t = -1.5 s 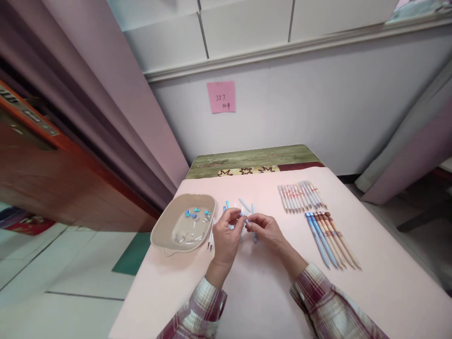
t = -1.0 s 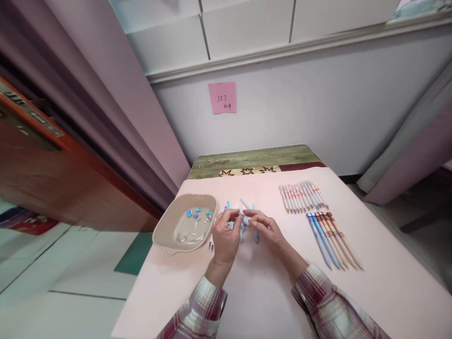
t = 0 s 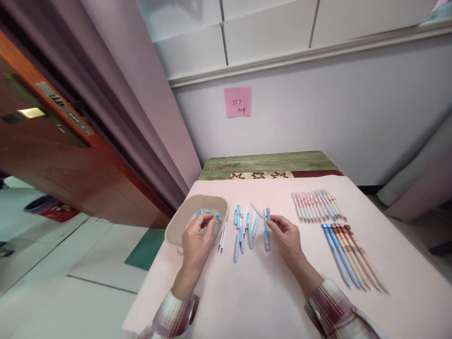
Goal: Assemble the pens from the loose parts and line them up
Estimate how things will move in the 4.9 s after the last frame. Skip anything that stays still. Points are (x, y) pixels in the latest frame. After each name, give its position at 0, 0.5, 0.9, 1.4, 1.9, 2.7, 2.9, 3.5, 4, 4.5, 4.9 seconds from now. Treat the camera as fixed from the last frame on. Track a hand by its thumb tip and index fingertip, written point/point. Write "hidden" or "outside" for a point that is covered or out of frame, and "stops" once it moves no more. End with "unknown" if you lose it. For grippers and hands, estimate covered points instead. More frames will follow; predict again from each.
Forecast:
blue pen upper barrel with clip: (268, 216) (271, 214) (270, 213) (272, 211) (272, 214) (266, 217) (268, 219) (265, 220) (265, 221) (262, 225) (257, 224)
small white pen click part: hidden hidden hidden hidden hidden hidden hidden hidden hidden (214, 207) (251, 214)
left hand: (217, 221)/(217, 220) (215, 244)/(219, 249) (230, 256)/(230, 258) (227, 256)/(224, 247) (225, 254)/(225, 247) (223, 237)/(225, 227) (194, 218)/(191, 215) (190, 227)/(195, 226) (198, 236)/(199, 236) (216, 207)/(214, 210) (250, 209)/(247, 212)
right hand: (268, 222)/(267, 219) (270, 221)/(271, 218) (270, 221)/(271, 217) (272, 220)/(271, 216) (272, 219)/(268, 215) (267, 222)/(266, 220) (268, 222)/(265, 220) (266, 225)/(263, 222) (266, 225)/(263, 222) (263, 225)/(260, 226) (260, 229)/(257, 230)

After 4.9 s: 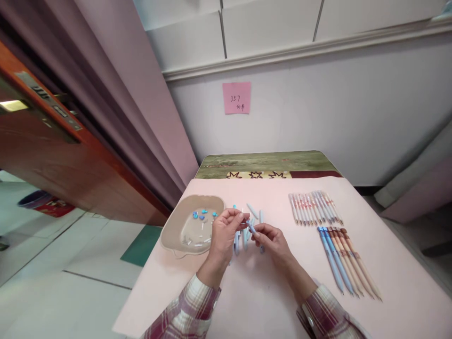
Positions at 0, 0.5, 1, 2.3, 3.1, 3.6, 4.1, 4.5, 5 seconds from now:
small white pen click part: hidden hidden hidden hidden hidden (207, 211) (246, 221) (247, 224) hidden
left hand: (245, 213)/(242, 216) (248, 216)/(244, 218) (246, 219)/(248, 221) (180, 239)/(185, 239) (208, 226)/(210, 227) (208, 215)/(212, 216) (242, 223)/(246, 224) (244, 224)/(249, 226) (247, 226)/(251, 220)

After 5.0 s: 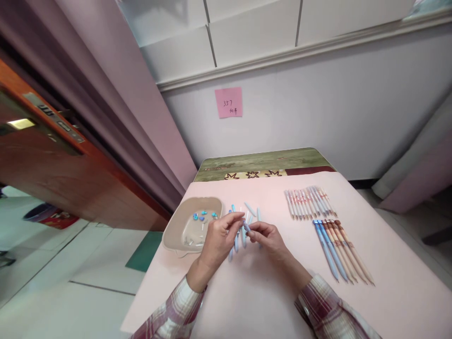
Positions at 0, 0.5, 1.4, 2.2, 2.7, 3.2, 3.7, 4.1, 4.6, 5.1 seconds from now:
blue pen upper barrel with clip: (247, 228) (243, 233) (238, 248) (245, 284) (237, 257) (243, 267) (244, 298) (244, 307) (243, 263) (245, 264)
blue pen lower barrel: (234, 244) (234, 244) (234, 244) (234, 244) (234, 244) (234, 244) (234, 244) (240, 242) (248, 238) (243, 245)
pale teal pen lower barrel: (246, 229) (246, 229) (246, 229) (246, 227) (255, 229) (245, 243) (240, 240) hidden hidden hidden
left hand: (242, 222)/(246, 217) (242, 232)/(241, 228) (238, 245)/(242, 243) (244, 288)/(248, 278) (237, 255)/(242, 253) (242, 263)/(247, 263) (242, 304)/(249, 296) (239, 315)/(249, 308) (242, 263)/(245, 254) (245, 264)/(247, 259)
right hand: (249, 234)/(246, 231) (249, 235)/(246, 232) (261, 233)/(265, 241) (246, 235)/(249, 238) (254, 230)/(257, 239) (252, 254)/(253, 254) (246, 237)/(247, 242) (238, 243)/(240, 244) (251, 243)/(253, 243) (247, 257)/(251, 264)

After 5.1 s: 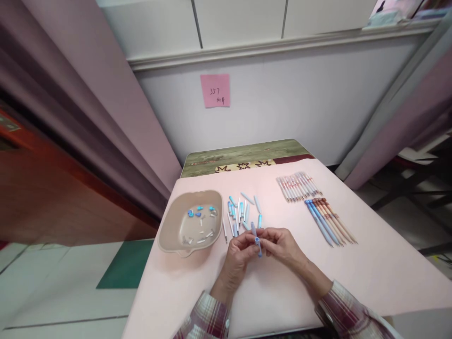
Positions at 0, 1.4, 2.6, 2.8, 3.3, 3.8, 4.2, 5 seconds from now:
blue pen upper barrel with clip: (258, 248) (256, 245) (257, 247) (256, 246) (254, 246) (252, 243) (247, 240) (241, 233)
blue pen lower barrel: (254, 230) (252, 227) (253, 228) (252, 227) (268, 220) (277, 231) (276, 234) (267, 242)
white pen refill: hidden (255, 210) (256, 207) (257, 211) (259, 221) (261, 231) (262, 237) hidden
left hand: (259, 247)/(259, 243) (258, 246)/(257, 241) (259, 248)/(259, 244) (256, 247)/(257, 242) (255, 245)/(255, 240) (254, 240)/(255, 238) (255, 239)/(252, 235) (248, 235)/(248, 233)
right hand: (258, 241)/(261, 248) (260, 189)/(262, 194) (259, 209)/(257, 210) (261, 223)/(257, 223) (269, 220)/(267, 220) (273, 233)/(270, 231) (275, 236)/(270, 234) (265, 240)/(266, 242)

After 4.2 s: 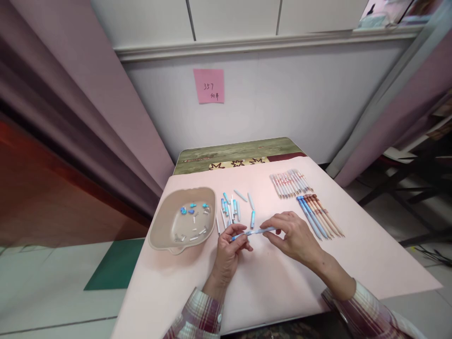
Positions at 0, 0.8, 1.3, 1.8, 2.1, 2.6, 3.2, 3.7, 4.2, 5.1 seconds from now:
blue pen upper barrel with clip: (239, 236) (234, 229) (234, 229) (232, 228) (232, 227) (234, 228) (234, 226) (233, 225) (235, 226) (237, 228)
blue pen lower barrel: (267, 230) (259, 237) (257, 237) (251, 236) (257, 237) (251, 237) (252, 245) (251, 243) (250, 242) (247, 241)
left hand: (247, 235)/(244, 231) (240, 231)/(240, 229) (240, 231)/(240, 229) (240, 230)/(239, 228) (239, 229)/(239, 228) (241, 229)/(243, 230) (241, 232)/(244, 231) (240, 230)/(242, 227) (241, 231)/(243, 231) (246, 236)/(248, 239)
right hand: (266, 232)/(262, 230) (257, 236)/(258, 237) (254, 238)/(254, 235) (257, 236)/(261, 245) (257, 240)/(258, 235) (255, 237)/(260, 246) (251, 234)/(249, 256) (247, 245)/(253, 248) (246, 248)/(253, 249) (249, 248)/(250, 260)

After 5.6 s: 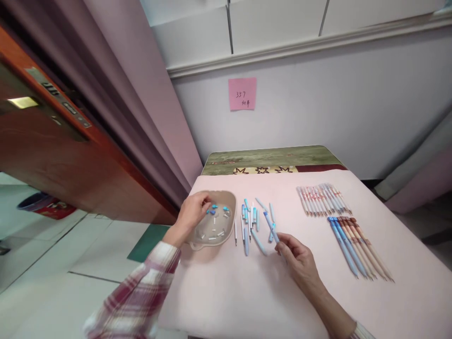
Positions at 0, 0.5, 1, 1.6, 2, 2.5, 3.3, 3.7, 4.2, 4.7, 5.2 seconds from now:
blue pen upper barrel with clip: (268, 219) (269, 224) (264, 232) (262, 232) (262, 234) (267, 236) (330, 225) stops
blue pen lower barrel: (276, 238) (285, 248) (286, 255) (286, 260) (283, 258) (289, 257) (343, 240) stops
small violet-blue pen end cap: (213, 212) (232, 214) (254, 216) (255, 222) (257, 224) (263, 227) (327, 216) stops
right hand: (279, 243)/(274, 240) (279, 243)/(276, 245) (280, 254)/(278, 256) (278, 256)/(277, 258) (276, 256)/(274, 256) (280, 259)/(279, 258) (341, 246)/(342, 251) (341, 245)/(343, 249) (332, 246)/(336, 251) (310, 244)/(313, 250) (283, 232)/(282, 235)

